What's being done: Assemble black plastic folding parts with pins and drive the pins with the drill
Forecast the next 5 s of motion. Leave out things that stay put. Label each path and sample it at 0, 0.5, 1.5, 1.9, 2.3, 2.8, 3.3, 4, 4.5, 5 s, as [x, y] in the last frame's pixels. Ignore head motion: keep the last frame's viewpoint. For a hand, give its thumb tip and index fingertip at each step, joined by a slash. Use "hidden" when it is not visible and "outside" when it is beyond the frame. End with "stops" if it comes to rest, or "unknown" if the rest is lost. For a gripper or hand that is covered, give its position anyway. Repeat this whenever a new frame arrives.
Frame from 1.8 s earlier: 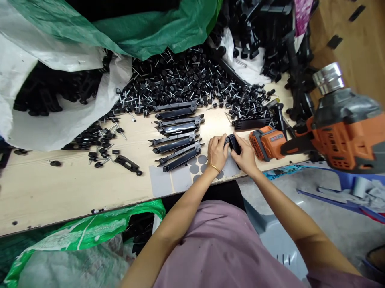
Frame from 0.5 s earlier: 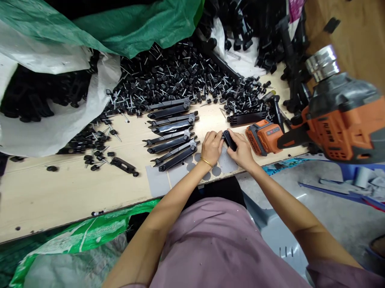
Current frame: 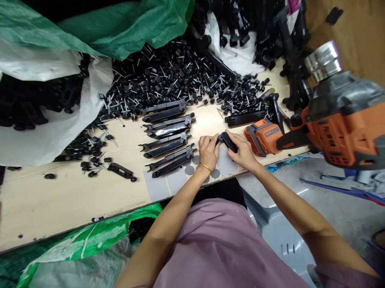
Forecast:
black plastic arm with ball end: [220, 138] [223, 136] hidden hidden hidden hidden hidden hidden hidden [201, 231]
black plastic channel bar: [229, 142] [232, 140] [204, 178] [196, 168] [193, 173] [194, 173] [204, 169] [197, 167] [199, 170] [190, 192]
black plastic forked arm: hidden hidden hidden hidden hidden hidden hidden [209, 151] [210, 142] [199, 159]
left hand: [221, 142]/[222, 134] [223, 137]/[224, 130] [203, 181]/[200, 168] [190, 177]/[185, 173] [196, 180]/[186, 170] [194, 180]/[186, 169] [205, 175]/[211, 164] [192, 174]/[198, 163] [198, 175]/[199, 169] [196, 196]/[195, 183]
right hand: [231, 149]/[225, 131] [233, 146]/[227, 128] [215, 182]/[194, 171] [205, 167]/[196, 154] [202, 173]/[195, 166] [200, 175]/[195, 168] [263, 109]/[268, 97] [201, 140]/[199, 136] [211, 152]/[215, 150] [192, 169]/[186, 180]

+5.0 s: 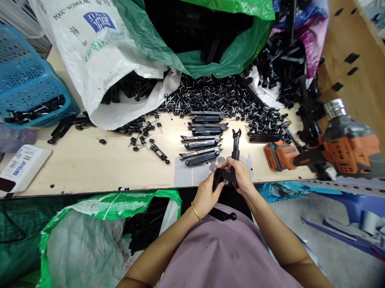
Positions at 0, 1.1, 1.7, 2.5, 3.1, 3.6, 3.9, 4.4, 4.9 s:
black plastic arm with ball end: [223, 214] [220, 226] [219, 232] [221, 230] [224, 243] [229, 234] [229, 237] [228, 228] [233, 225]
black plastic channel bar: [217, 180] [217, 187] [216, 191] [217, 188] [227, 199] [221, 191] [223, 192] [225, 185] [228, 185]
black plastic forked arm: [236, 151] [236, 160] [239, 163] [238, 162] [245, 161] [247, 160] [247, 163] [251, 159] [254, 159]
left hand: [223, 183]/[221, 174] [221, 192]/[219, 180] [220, 198]/[219, 186] [220, 194]/[220, 182] [227, 203]/[228, 191] [226, 195]/[224, 184] [226, 198]/[223, 184] [226, 192]/[223, 180] [231, 191]/[231, 179]
right hand: [228, 158]/[220, 166] [229, 164]/[222, 174] [232, 172]/[231, 181] [232, 170]/[228, 180] [238, 166]/[232, 180] [238, 168]/[232, 180] [239, 171]/[232, 183] [242, 167]/[235, 176] [245, 165]/[235, 174]

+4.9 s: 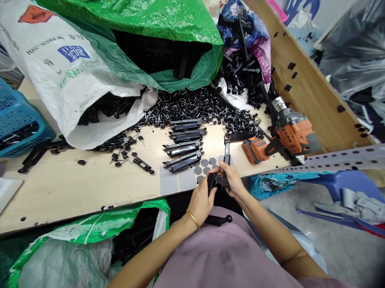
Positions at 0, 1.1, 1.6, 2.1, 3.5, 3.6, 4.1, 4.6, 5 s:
black plastic arm with ball end: [218, 220] [217, 223] [214, 232] [211, 223] [212, 232] [210, 233] [212, 229] [227, 223] [217, 224]
black plastic channel bar: [211, 183] [210, 187] [211, 195] [207, 192] [203, 199] [202, 195] [199, 195] [204, 195] [206, 194]
black plastic forked arm: [227, 155] [221, 153] [222, 160] [221, 158] [218, 159] [216, 160] [212, 162] [209, 161] [205, 156]
left hand: [213, 188]/[212, 177] [217, 193]/[216, 189] [214, 202]/[216, 195] [210, 197]/[213, 191] [209, 202]/[209, 195] [211, 201]/[209, 197] [210, 202]/[205, 190] [217, 201]/[208, 189] [215, 199]/[208, 184]
right hand: [220, 162]/[213, 172] [216, 162]/[208, 174] [217, 168]/[209, 182] [215, 167]/[207, 180] [210, 171]/[203, 184] [209, 172]/[203, 182] [203, 173]/[198, 182] [204, 170]/[196, 181] [201, 165]/[205, 179]

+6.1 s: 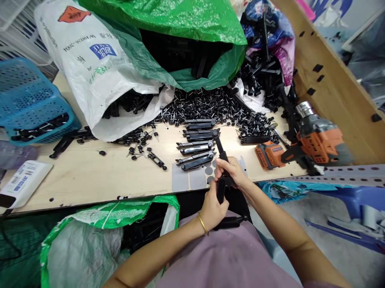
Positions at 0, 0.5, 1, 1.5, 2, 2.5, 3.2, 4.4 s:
black plastic arm with ball end: [230, 222] [229, 223] [229, 223] [224, 218] [212, 210] [201, 196] [190, 181] [191, 182]
black plastic channel bar: [221, 190] [220, 191] [220, 190] [220, 185] [218, 179] [205, 172] stops
black plastic forked arm: [221, 152] [228, 151] [230, 151] [235, 151] [240, 157] [231, 169] [231, 171] [234, 168]
left hand: [227, 197]/[225, 183] [224, 199]/[224, 187] [224, 197]/[224, 185] [221, 195]/[223, 182] [216, 189]/[223, 175] [208, 170]/[216, 163] [152, 149]/[148, 145] [188, 169]/[189, 166]
right hand: [217, 159]/[221, 172] [222, 159]/[224, 173] [223, 158]/[225, 171] [228, 157]/[227, 170] [232, 161]/[229, 170] [234, 143]/[235, 143] [231, 142]/[232, 139] [218, 168]/[216, 167]

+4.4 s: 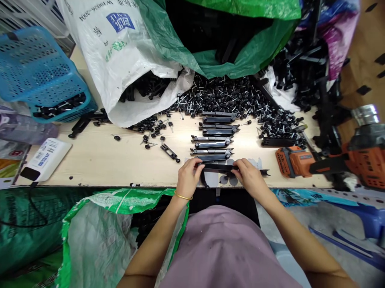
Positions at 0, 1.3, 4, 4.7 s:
black plastic forked arm: [253, 171] [252, 171] [226, 168] [215, 163]
orange and black cordless drill: [346, 158] [346, 158] [347, 160] [268, 133]
left hand: [204, 166]/[204, 163] [209, 180]/[199, 166] [218, 179]/[230, 171] [240, 135]/[225, 119]
right hand: [235, 169]/[233, 167] [236, 176]/[234, 166] [317, 159]/[318, 155] [246, 133]/[248, 132]

